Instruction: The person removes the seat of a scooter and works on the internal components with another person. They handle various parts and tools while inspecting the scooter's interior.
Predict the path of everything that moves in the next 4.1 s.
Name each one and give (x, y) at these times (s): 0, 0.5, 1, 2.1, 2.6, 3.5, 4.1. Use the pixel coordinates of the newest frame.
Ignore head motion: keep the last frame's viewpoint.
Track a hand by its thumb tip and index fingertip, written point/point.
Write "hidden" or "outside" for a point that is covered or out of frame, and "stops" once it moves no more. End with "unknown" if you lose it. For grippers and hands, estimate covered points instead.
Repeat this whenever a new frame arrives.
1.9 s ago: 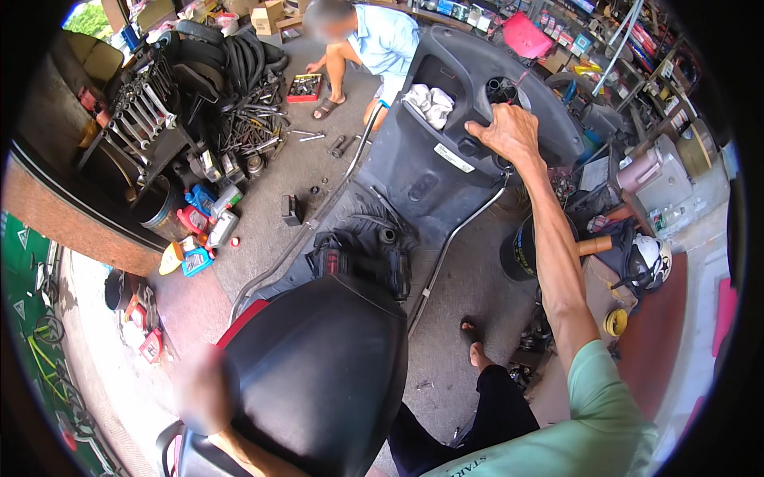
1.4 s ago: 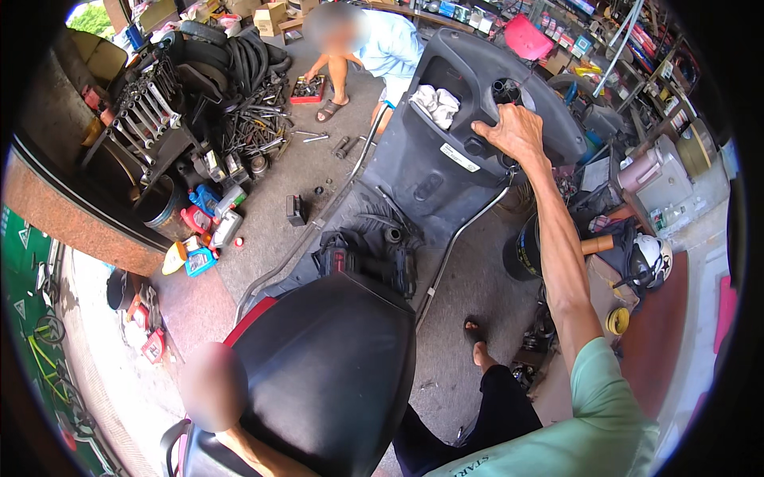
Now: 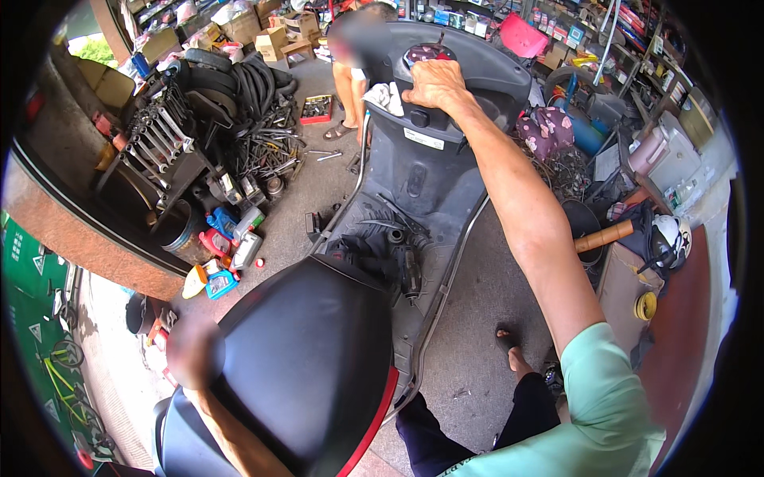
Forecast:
black and red scooter: (358, 262) (348, 257) (328, 251) (346, 238) (337, 239) (321, 250) (325, 269)
left hand: (207, 336)/(206, 328) (212, 340)/(205, 335) (190, 443)/(173, 446) (218, 416)/(196, 435) (216, 413)/(196, 431) (221, 416)/(198, 433) (309, 448)/(221, 428)
right hand: (406, 95)/(424, 86) (407, 103)/(426, 97) (408, 116)/(424, 111) (409, 108)/(424, 105) (403, 114)/(417, 111) (403, 118)/(415, 112) (407, 117)/(423, 111)

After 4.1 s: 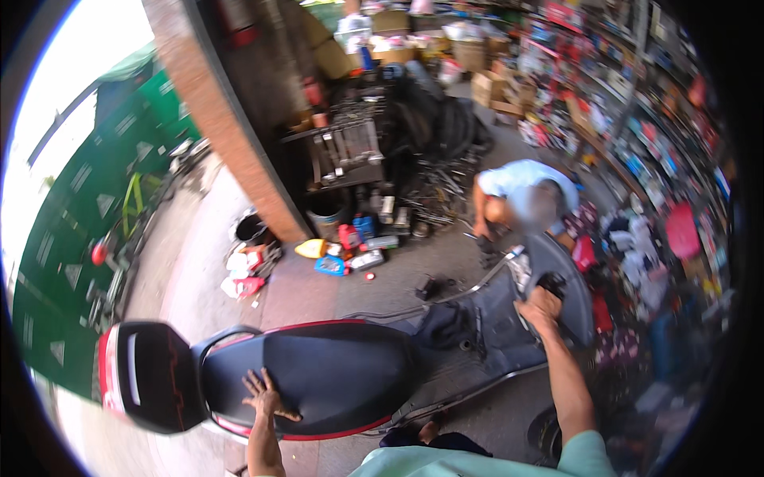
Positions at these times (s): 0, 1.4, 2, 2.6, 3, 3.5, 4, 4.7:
black and red scooter: (400, 355) (416, 350) (420, 356) stops
left hand: (300, 420)/(259, 371) (292, 404)/(264, 374) (303, 415)/(261, 379) unknown

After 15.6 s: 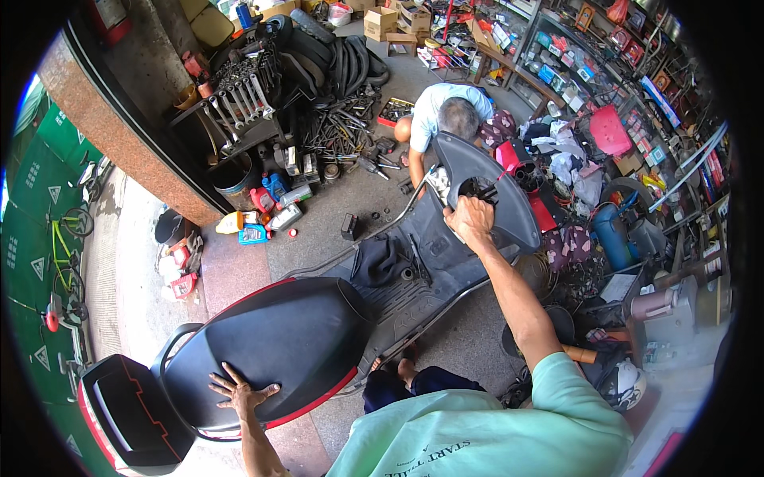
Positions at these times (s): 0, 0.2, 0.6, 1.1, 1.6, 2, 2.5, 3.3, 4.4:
black and red scooter: (362, 297) (362, 297) (361, 298) (360, 296) (344, 311) (354, 302) (363, 296) (362, 297) (349, 300)
right hand: (447, 210)/(462, 209) (448, 210)/(462, 209) (448, 210)/(461, 209) (447, 206)/(462, 207) (455, 207)/(472, 207) (449, 206)/(465, 207) (447, 210)/(464, 209) (449, 208)/(465, 208) (461, 203)/(482, 201)

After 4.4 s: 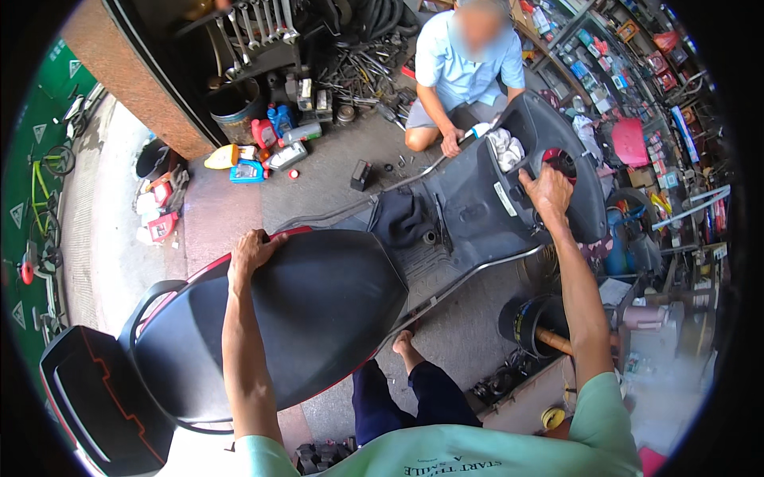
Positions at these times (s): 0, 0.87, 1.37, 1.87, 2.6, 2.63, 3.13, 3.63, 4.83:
black and red scooter: (382, 262) (389, 263) (385, 267) (387, 268) (389, 310) (389, 311) (388, 316) (384, 318) (375, 307)
left hand: (283, 234)/(263, 243) (258, 229)/(259, 226) (249, 230)/(248, 232) (255, 230)/(251, 234) (252, 272)/(247, 271) (252, 273)/(246, 272) (247, 287)/(240, 287) (245, 293)/(234, 289) (242, 299)/(237, 303)
right hand: (522, 170)/(542, 174) (521, 170)/(540, 174) (521, 178)/(537, 180) (525, 178)/(545, 177) (550, 241)/(569, 252) (550, 243)/(569, 254) (556, 260)/(577, 269) (557, 269)/(576, 280) (560, 276)/(578, 281)

